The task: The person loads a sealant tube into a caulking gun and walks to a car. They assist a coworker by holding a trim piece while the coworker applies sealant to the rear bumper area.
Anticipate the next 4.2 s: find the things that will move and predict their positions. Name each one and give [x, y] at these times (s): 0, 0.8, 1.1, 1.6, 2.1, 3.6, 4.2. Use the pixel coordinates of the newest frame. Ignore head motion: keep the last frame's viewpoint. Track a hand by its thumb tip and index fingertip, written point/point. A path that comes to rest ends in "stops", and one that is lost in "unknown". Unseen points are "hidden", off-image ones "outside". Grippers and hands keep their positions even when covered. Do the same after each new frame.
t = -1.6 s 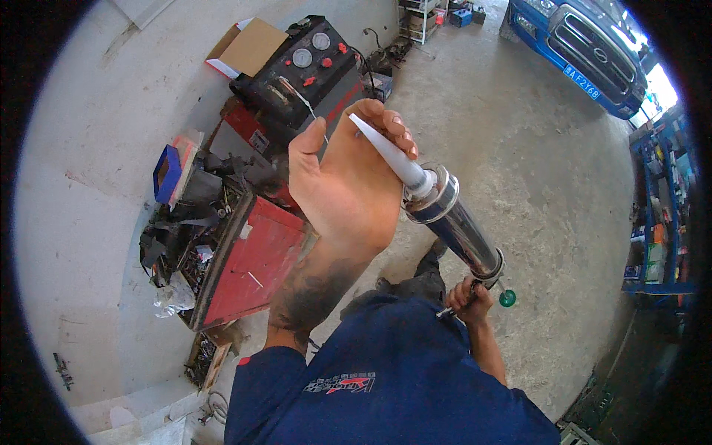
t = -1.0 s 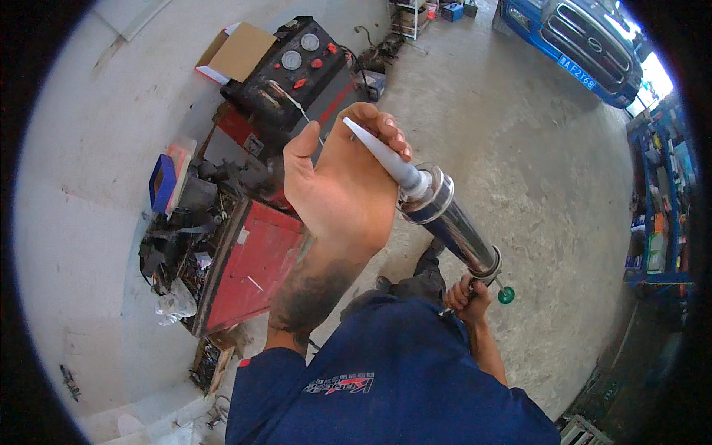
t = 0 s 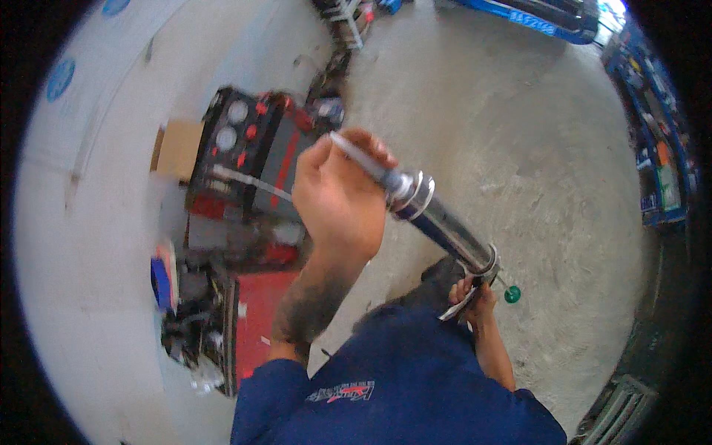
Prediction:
metal caulking gun: [437, 222] [553, 118] [598, 103] [644, 113] [648, 91] hidden hidden
left hand: [320, 144]/[357, 144] [519, 32]/[515, 44] [581, 27]/[579, 34] [637, 53]/[632, 53] unknown
right hand: [489, 281]/[465, 290] [567, 192]/[548, 182] [607, 165]/[594, 152] [642, 161]/[634, 155] [651, 132]/[646, 133] unknown

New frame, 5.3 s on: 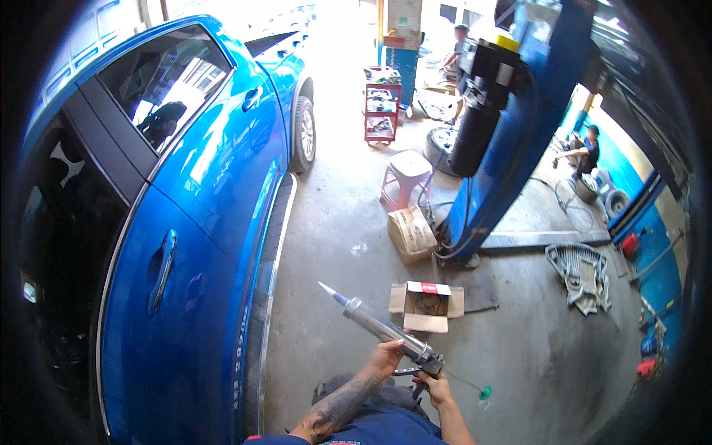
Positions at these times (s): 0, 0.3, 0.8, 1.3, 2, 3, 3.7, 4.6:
metal caulking gun: [378, 326] [356, 239] [352, 136] [382, 96] [438, 97] [459, 70] [470, 91] [463, 137]
left hand: [401, 340]/[407, 329] [377, 253]/[372, 243] [369, 159]/[364, 155] [381, 105]/[380, 103] [378, 125]/[376, 130] [412, 98]/[412, 102] [432, 93]/[428, 95] [433, 105]/[429, 106]
right hand: [419, 373]/[420, 370] [400, 297]/[405, 295] [367, 176]/[380, 164] [386, 124]/[393, 123] [423, 112]/[429, 115] [453, 77]/[456, 78] [466, 102]/[469, 105] [452, 147]/[452, 151]

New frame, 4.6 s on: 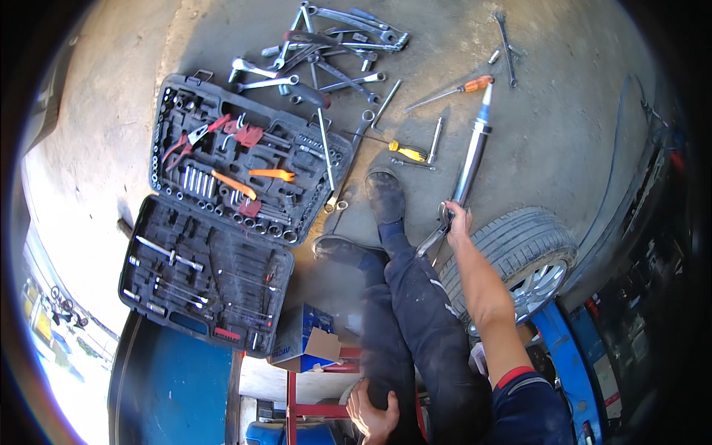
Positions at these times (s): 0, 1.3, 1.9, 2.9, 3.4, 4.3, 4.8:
metal caulking gun: [471, 167] [501, 188] stops
left hand: [395, 392]/[366, 379] outside unknown
right hand: [447, 203]/[452, 200] [526, 305]/[516, 295] [108, 71]/[125, 104] unknown

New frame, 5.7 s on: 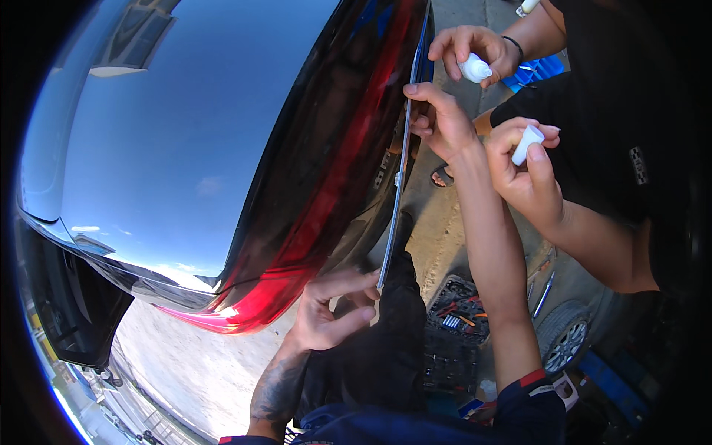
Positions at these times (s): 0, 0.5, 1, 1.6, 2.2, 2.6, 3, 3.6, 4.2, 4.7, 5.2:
chrome trim strip: [404, 150] [408, 158] [412, 156] [410, 165] [419, 158] [424, 151] [416, 154] [416, 154] [418, 154] [423, 152] [424, 151]
left hand: [373, 316]/[379, 276] [374, 323]/[381, 280] [366, 326]/[386, 276] [363, 328]/[385, 274] stops
right hand: [411, 86]/[416, 98] [411, 95]/[414, 100] [426, 152]/[424, 142] [430, 149]/[438, 145] [432, 154]/[438, 154] [418, 89]/[420, 101] [414, 80]/[418, 97] [426, 78]/[412, 87] [430, 88]/[412, 92] [433, 87]/[416, 89] [435, 86]/[417, 88]

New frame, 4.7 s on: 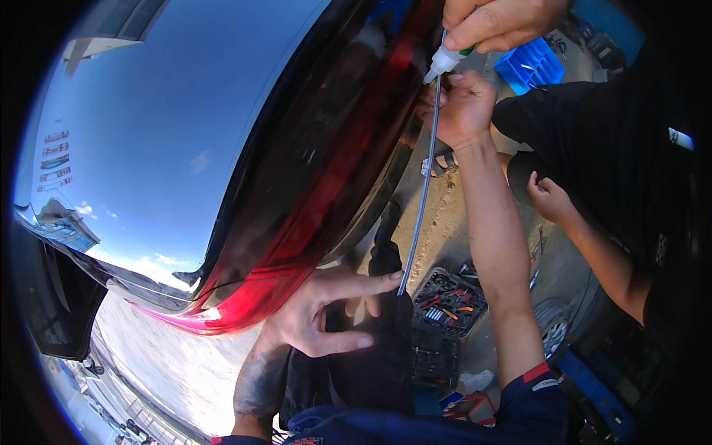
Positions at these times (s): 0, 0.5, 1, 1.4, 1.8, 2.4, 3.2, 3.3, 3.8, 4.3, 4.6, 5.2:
left hand: [367, 341]/[395, 280] [369, 342]/[398, 280] [367, 342]/[397, 278] [369, 341]/[400, 279] [370, 341]/[401, 277] [370, 343]/[401, 279] [361, 338]/[395, 268] [359, 335]/[393, 264] [363, 341]/[391, 276] [346, 361]/[377, 277] [351, 371]/[383, 283] [354, 367]/[387, 287]
right hand: [456, 74]/[437, 73] [458, 73]/[438, 73] [460, 75]/[443, 74] [462, 74]/[447, 72] [461, 74]/[448, 75] [461, 76]/[444, 71] [458, 74]/[437, 72] [457, 72]/[436, 71] [456, 72]/[434, 77] [455, 64]/[445, 81] [461, 68]/[450, 87] [460, 79]/[449, 96]

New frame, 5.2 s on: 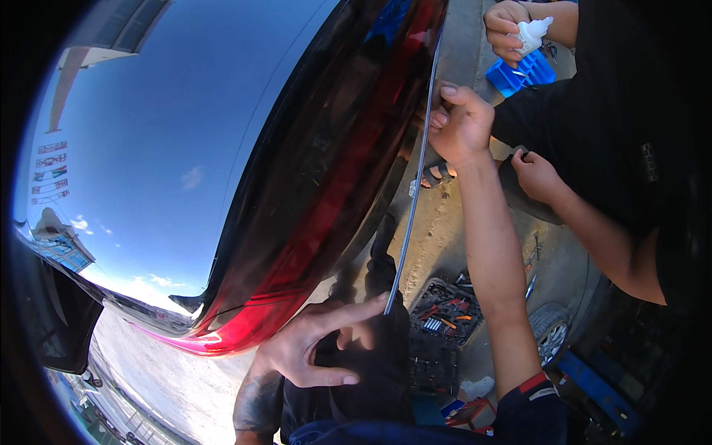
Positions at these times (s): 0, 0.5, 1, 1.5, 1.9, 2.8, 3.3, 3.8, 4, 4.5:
chrome trim strip: [422, 159] [417, 157] [412, 175] [403, 179] [403, 155] [388, 130] [379, 98] [368, 114] [371, 110] [394, 113]
left hand: [352, 379]/[383, 298] [346, 378]/[379, 295] [344, 375]/[370, 294] [334, 387]/[366, 299] [316, 406]/[338, 289] [305, 420]/[316, 285] [315, 398]/[305, 281] [312, 398]/[316, 292] [319, 401]/[322, 293] [264, 169]/[341, 159]
right hand: [450, 85]/[440, 103] [454, 117]/[443, 134] [422, 230]/[415, 240] [428, 247]/[423, 255] [417, 241]/[413, 251] [407, 241]/[401, 250] [383, 265]/[370, 273] [378, 282]/[332, 253] [387, 276]/[337, 254] [395, 261]/[338, 244]

